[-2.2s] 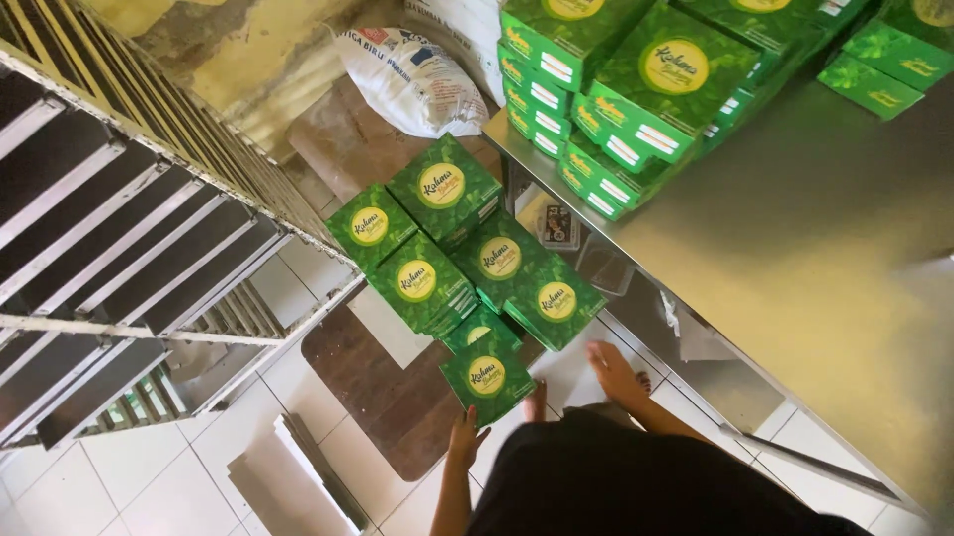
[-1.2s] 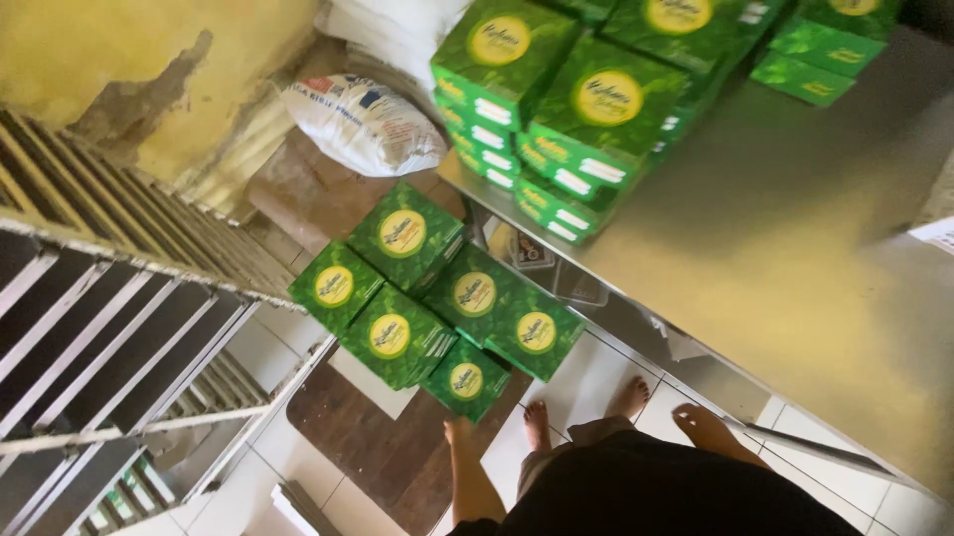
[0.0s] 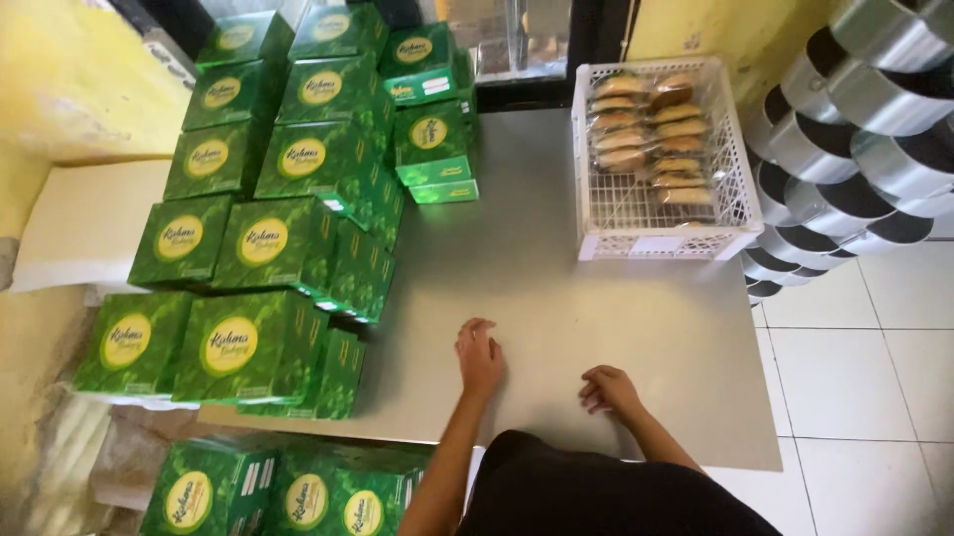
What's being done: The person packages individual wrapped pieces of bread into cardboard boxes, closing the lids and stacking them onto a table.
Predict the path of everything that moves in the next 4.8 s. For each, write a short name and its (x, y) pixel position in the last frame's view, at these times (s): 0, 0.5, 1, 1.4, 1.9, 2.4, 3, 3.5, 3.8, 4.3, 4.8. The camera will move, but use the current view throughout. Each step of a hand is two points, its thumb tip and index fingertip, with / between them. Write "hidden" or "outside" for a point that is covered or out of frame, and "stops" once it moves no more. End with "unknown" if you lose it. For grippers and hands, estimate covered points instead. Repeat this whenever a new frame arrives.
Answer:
green cardboard bakery box: (432, 141) (432, 141) (439, 133) (454, 157) (444, 178) (460, 164) (563, 329) (562, 349) (558, 353) (564, 360) (568, 360)
green cardboard bakery box: (444, 191) (444, 191) (444, 191) (452, 195) (474, 213) (457, 207) stops
left hand: (491, 341)/(491, 323) (441, 225)/(422, 203) (433, 181)/(408, 156) (477, 223)/(469, 189) (459, 223)/(470, 192) (472, 220)/(465, 181) (552, 360)/(544, 309) (555, 380)/(537, 323) (540, 388)/(522, 332) (550, 398)/(528, 341) (552, 394)/(529, 343)
right hand: (591, 370)/(582, 376) (593, 376)/(584, 382) (598, 368)/(587, 376) (596, 364)/(584, 372) (593, 368)/(581, 373) (591, 367)/(581, 373) (591, 350)/(604, 326) (580, 362)/(594, 332) (568, 367)/(589, 333) (568, 369)/(602, 332) (572, 370)/(607, 333)

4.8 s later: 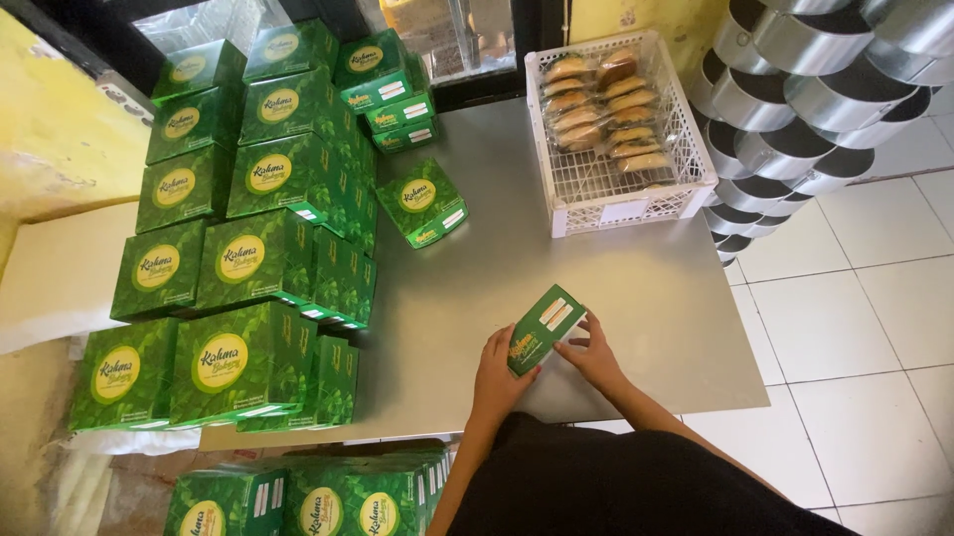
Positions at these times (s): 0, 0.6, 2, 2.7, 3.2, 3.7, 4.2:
green cardboard bakery box: (544, 328) (537, 339) (524, 346) (504, 315) (499, 301) stops
left hand: (538, 368)/(510, 323) (502, 332)/(471, 304) (443, 332)/(445, 337) (487, 345)/(468, 338) (477, 345)/(470, 333) stops
right hand: (556, 345)/(586, 306) (609, 373)/(621, 343) (602, 342)/(597, 339) (574, 345)/(567, 342) (563, 301)/(563, 293) (609, 193)/(623, 174) (618, 186)/(623, 187)

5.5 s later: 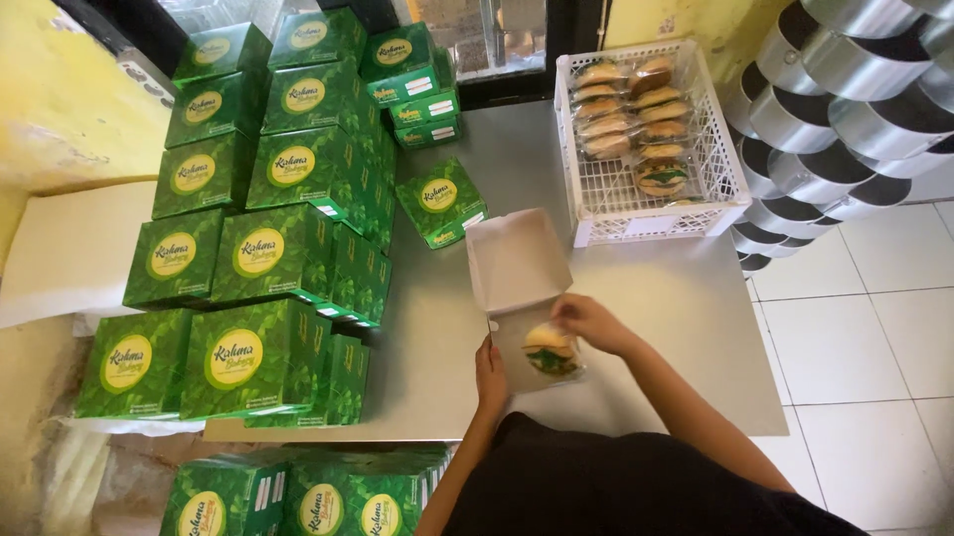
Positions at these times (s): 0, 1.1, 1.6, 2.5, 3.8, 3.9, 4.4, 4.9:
green cardboard bakery box: (526, 302) (532, 307) (533, 311) (541, 347) (529, 369) (525, 371) (491, 382) (445, 447)
left hand: (494, 346)/(490, 334) (499, 351)/(492, 335) (500, 352)/(492, 336) (506, 364)/(487, 333) (505, 377)/(482, 356) (504, 382)/(478, 365) (479, 405)/(462, 403) (446, 478)/(432, 469)
right hand: (560, 324)/(557, 318) (569, 288)/(589, 262) (581, 294)/(580, 288) (590, 335)/(584, 314) (553, 343)/(564, 321) (548, 345)/(558, 325) (510, 350)/(518, 334) (454, 409)/(460, 387)

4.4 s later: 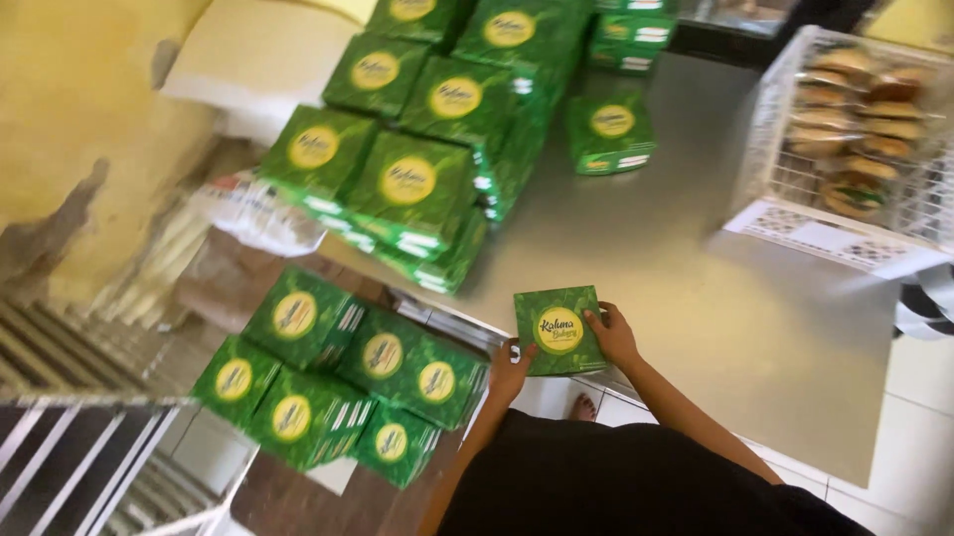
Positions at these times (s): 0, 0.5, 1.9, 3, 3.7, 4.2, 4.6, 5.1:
green cardboard bakery box: (560, 331) (492, 368) (384, 420) (381, 436) (381, 436) hidden hidden hidden
left hand: (535, 347)/(516, 340) (476, 396)/(463, 384) (380, 443)/(379, 438) (426, 375)/(417, 364) (544, 316)/(537, 293) (541, 317)/(535, 293) (552, 266)/(552, 243) (571, 200)/(572, 159)
right hand: (586, 312)/(597, 302) (512, 339)/(522, 325) (564, 378)/(567, 368) (561, 383)/(559, 385) (643, 352)/(632, 352) (647, 348)/(634, 346) stops

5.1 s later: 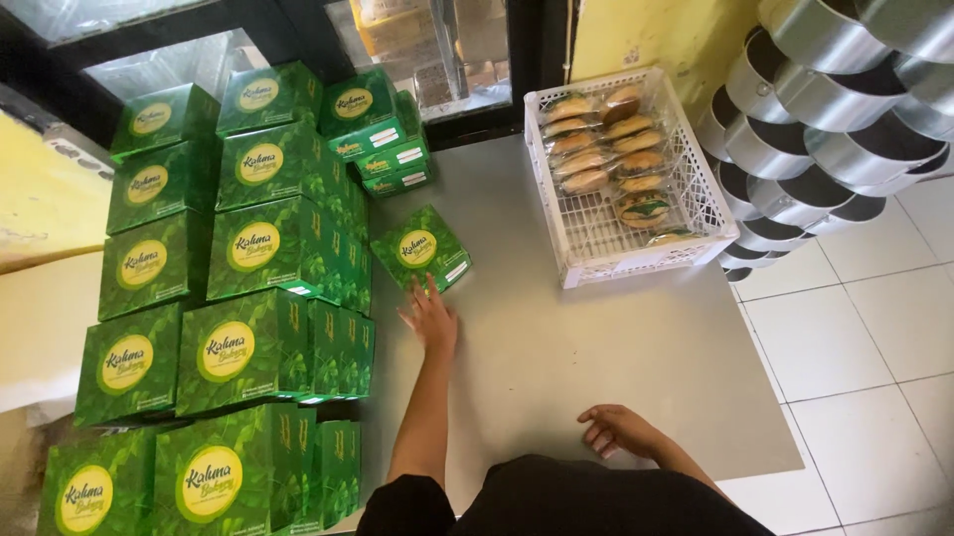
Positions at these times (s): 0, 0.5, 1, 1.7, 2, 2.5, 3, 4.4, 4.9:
green cardboard bakery box: (422, 253) (429, 266) (435, 266) (496, 358) (534, 400) (547, 403) stops
left hand: (448, 310)/(426, 276) (451, 324)/(432, 291) (451, 309)/(431, 273) (502, 407)/(487, 367) (535, 448)/(519, 405) (512, 425)/(489, 401) (510, 424)/(499, 404) (515, 429)/(490, 410) (521, 433)/(486, 400)
right hand: (594, 413)/(581, 420) (594, 413)/(581, 423) (595, 414)/(583, 421) (594, 414)/(581, 420) (608, 397)/(594, 395) (600, 397)/(590, 394) (598, 400)/(589, 394) (613, 398)/(597, 387) (597, 408)/(591, 384)

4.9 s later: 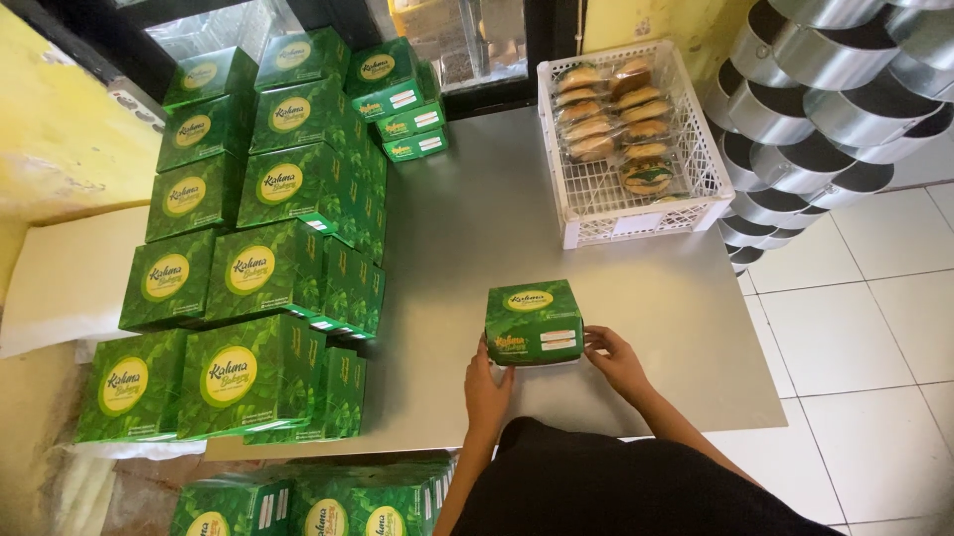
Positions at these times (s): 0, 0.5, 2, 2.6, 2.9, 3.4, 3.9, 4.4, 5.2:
green cardboard bakery box: (534, 322) (541, 333) (557, 359) (547, 358) (549, 363) (547, 352) (540, 345) (532, 332) (510, 308)
left hand: (512, 365)/(483, 334) (495, 357)/(489, 342) (517, 363)/(510, 343) (478, 333)/(504, 355) (481, 329)/(504, 355) (482, 345)/(495, 344) (505, 386)/(496, 368) (491, 372)/(488, 353) (475, 346)/(474, 331)
right hand: (586, 350)/(582, 330) (583, 349)/(590, 307) (583, 352)/(583, 323) (584, 333)/(580, 322) (585, 321)/(576, 339) (590, 320)/(583, 319) (593, 319)/(584, 312) (599, 321)/(584, 314) (590, 333)/(581, 331)

